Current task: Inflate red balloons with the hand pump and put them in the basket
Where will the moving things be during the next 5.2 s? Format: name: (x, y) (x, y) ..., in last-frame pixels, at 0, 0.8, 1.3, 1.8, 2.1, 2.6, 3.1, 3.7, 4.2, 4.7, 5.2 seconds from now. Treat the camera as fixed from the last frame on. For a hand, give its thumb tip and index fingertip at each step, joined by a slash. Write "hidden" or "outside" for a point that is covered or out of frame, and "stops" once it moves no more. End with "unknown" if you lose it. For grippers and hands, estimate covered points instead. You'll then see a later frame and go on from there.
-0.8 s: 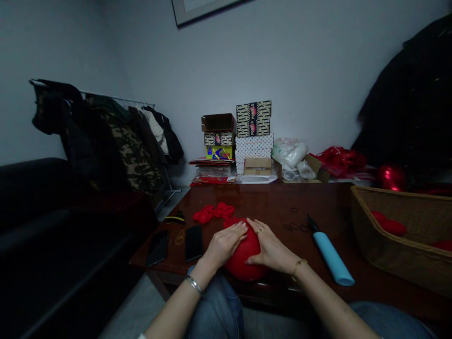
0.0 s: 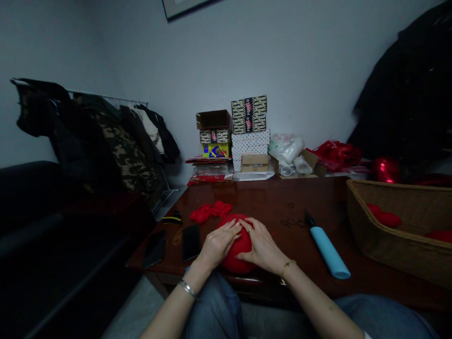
inflated red balloon: (237, 245) (237, 246) (240, 240) (242, 240) (241, 239) (242, 237) (252, 236) stops
small rubber band: hidden hidden hidden hidden (271, 238) (273, 237) (266, 216) (256, 216) (257, 217) (259, 215) (262, 214)
left hand: (236, 238)/(243, 230) (236, 232)/(243, 224) (236, 224)/(240, 219) (239, 223)/(242, 218) (237, 223)/(240, 218) (241, 220)/(243, 216) (253, 219)/(255, 215) (254, 221)/(256, 215) (252, 221)/(257, 216) (256, 224)/(260, 219) (257, 225)/(261, 221)
right hand: (241, 257)/(241, 221) (234, 255)/(247, 210) (278, 233)/(276, 230) (276, 243)/(272, 239) (277, 243)/(271, 239) (278, 242)/(273, 243) (272, 218)/(267, 217) (262, 218)/(257, 219) (262, 219)/(258, 219) (262, 215)/(259, 206) (267, 214)/(264, 205)

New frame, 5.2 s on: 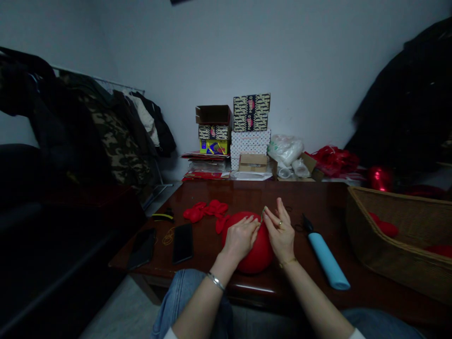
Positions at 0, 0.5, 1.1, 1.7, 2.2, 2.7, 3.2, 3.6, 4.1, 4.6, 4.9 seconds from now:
inflated red balloon: (251, 244) (250, 244) (248, 243) (245, 242) (243, 244) stops
small rubber band: (262, 218) (257, 219) (253, 224) hidden hidden hidden hidden hidden hidden (236, 231) (239, 231)
left hand: (256, 229)/(261, 225) (257, 231)/(262, 228) (246, 223)/(252, 214) (247, 225)/(254, 214) (243, 222)/(249, 220) (244, 230)/(251, 226) (248, 232)/(252, 227) (245, 240)/(251, 240) (243, 231)/(249, 231) (228, 233)/(226, 246) (232, 221)/(232, 209)
right hand: (268, 218)/(265, 208) (259, 217)/(251, 214) (245, 231)/(250, 208) (244, 225)/(241, 226) (244, 229)/(241, 235) (244, 232)/(240, 237) (244, 233)/(242, 238) (237, 240)/(238, 243) (239, 238)/(239, 244) (247, 232)/(242, 232) (247, 233)/(240, 224)

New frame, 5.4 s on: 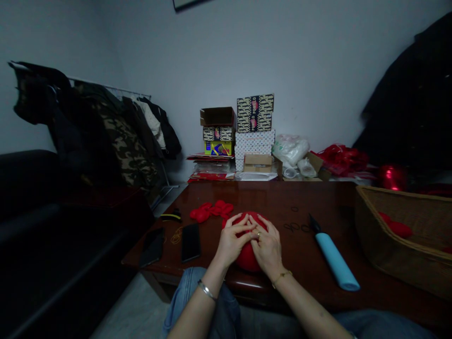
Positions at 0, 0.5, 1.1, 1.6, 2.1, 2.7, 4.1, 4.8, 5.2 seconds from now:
inflated red balloon: (248, 244) (253, 243) (258, 244) (253, 245) (254, 244) (253, 244) (247, 247) stops
left hand: (254, 235)/(255, 224) (252, 234)/(254, 238) (250, 232)/(252, 237) (247, 228)/(249, 231) (246, 225)/(249, 226) (248, 229)/(253, 230) (242, 228)/(243, 229) (244, 240)/(245, 239) (240, 231)/(240, 233)
right hand: (252, 235)/(245, 224) (256, 227)/(247, 215) (260, 226)/(257, 231) (261, 230)/(264, 239) (261, 225)/(253, 214) (260, 217)/(261, 205) (243, 237)/(239, 238) (242, 242)/(242, 245) (244, 240)/(242, 241)

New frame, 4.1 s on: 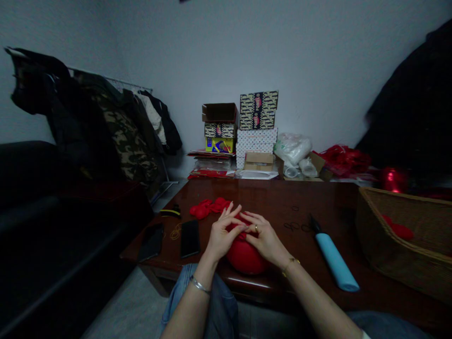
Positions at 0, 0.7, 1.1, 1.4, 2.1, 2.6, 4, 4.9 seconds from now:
left hand: (243, 226)/(244, 227) (245, 237)/(246, 237) (241, 228)/(241, 230) (245, 233)/(241, 236) (244, 229)/(243, 217) (248, 230)/(251, 220) (247, 231)/(252, 233) (246, 225)/(246, 227)
right hand: (243, 234)/(240, 235) (243, 240)/(243, 242) (245, 238)/(243, 239) (251, 234)/(247, 233) (252, 230)/(248, 222) (252, 231)/(245, 224) (256, 233)/(254, 230) (248, 231)/(246, 224)

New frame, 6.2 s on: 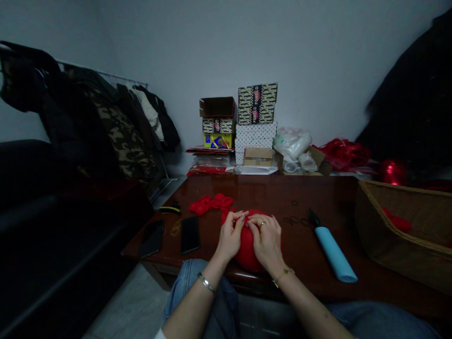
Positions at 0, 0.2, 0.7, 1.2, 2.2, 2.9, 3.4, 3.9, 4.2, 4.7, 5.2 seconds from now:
inflated red balloon: (249, 242) (249, 242) (249, 243) (249, 243) (250, 238) (253, 224) (277, 210) (314, 195) (339, 186) (394, 183) (431, 197)
left hand: (243, 219)/(245, 219) (241, 218)/(244, 219) (242, 218)/(244, 219) (242, 217)/(244, 218) (243, 218)/(243, 219) (252, 217)/(253, 208) (285, 210)/(291, 198) (341, 221)/(335, 176) (375, 209)/(372, 166) outside outside
right hand: (252, 224)/(248, 225) (258, 218)/(253, 219) (250, 228)/(243, 224) (250, 227)/(243, 224) (248, 251)/(261, 210) (262, 244)/(267, 209) (291, 232)/(304, 200) (337, 219)/(358, 186) (365, 213)/(398, 176) (422, 213)/outside outside

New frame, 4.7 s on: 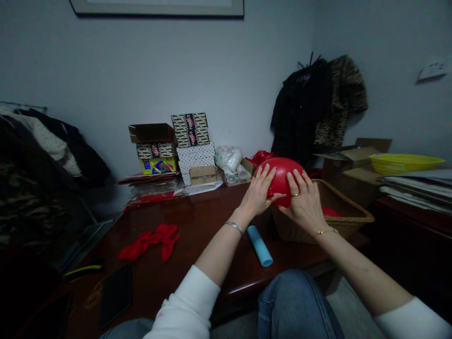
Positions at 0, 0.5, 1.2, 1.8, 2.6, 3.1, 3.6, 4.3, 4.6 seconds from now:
inflated red balloon: (280, 183) (298, 187) (300, 190) (292, 195) stops
left hand: (283, 196)/(278, 169) (301, 195)/(297, 171) (298, 200)/(294, 180) (284, 200)/(278, 183) unknown
right hand: (280, 203)/(290, 174) (297, 203)/(309, 176) (296, 204)/(308, 180) (295, 207)/(304, 185) (254, 211)/(258, 191) (218, 229)/(219, 211) unknown

